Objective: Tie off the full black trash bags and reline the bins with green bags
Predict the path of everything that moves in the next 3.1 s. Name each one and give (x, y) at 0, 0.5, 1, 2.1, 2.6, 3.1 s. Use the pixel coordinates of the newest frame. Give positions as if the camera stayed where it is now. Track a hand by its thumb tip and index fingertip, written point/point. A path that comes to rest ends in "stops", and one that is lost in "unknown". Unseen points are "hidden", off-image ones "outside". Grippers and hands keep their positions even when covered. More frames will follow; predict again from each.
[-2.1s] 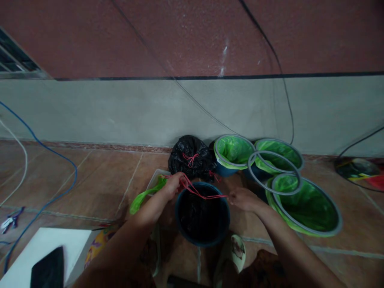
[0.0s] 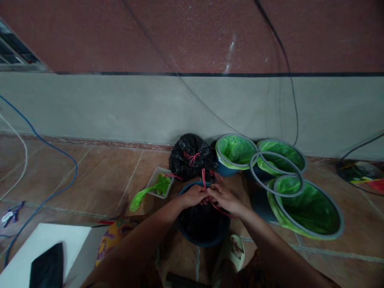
left hand: (214, 193)/(212, 202) (210, 194)/(210, 195) (209, 198)/(210, 201) (204, 200)/(201, 203) (201, 211)/(201, 198) (203, 211)/(202, 201)
right hand: (207, 189)/(206, 192) (212, 196)/(213, 202) unknown

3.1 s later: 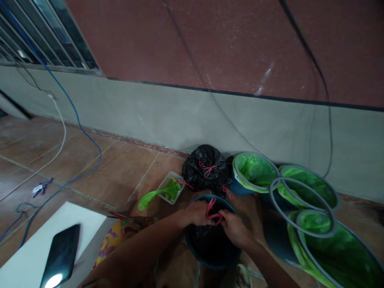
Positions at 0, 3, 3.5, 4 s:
black trash bag with red drawstring: (211, 234) (209, 168) (208, 168) hidden
left hand: (216, 226)/(215, 215) (201, 180)/(204, 181) (198, 174)/(201, 175) (199, 178)/(201, 179)
right hand: (223, 220)/(215, 219) (214, 175)/(216, 167) (214, 173)/(213, 172) unknown

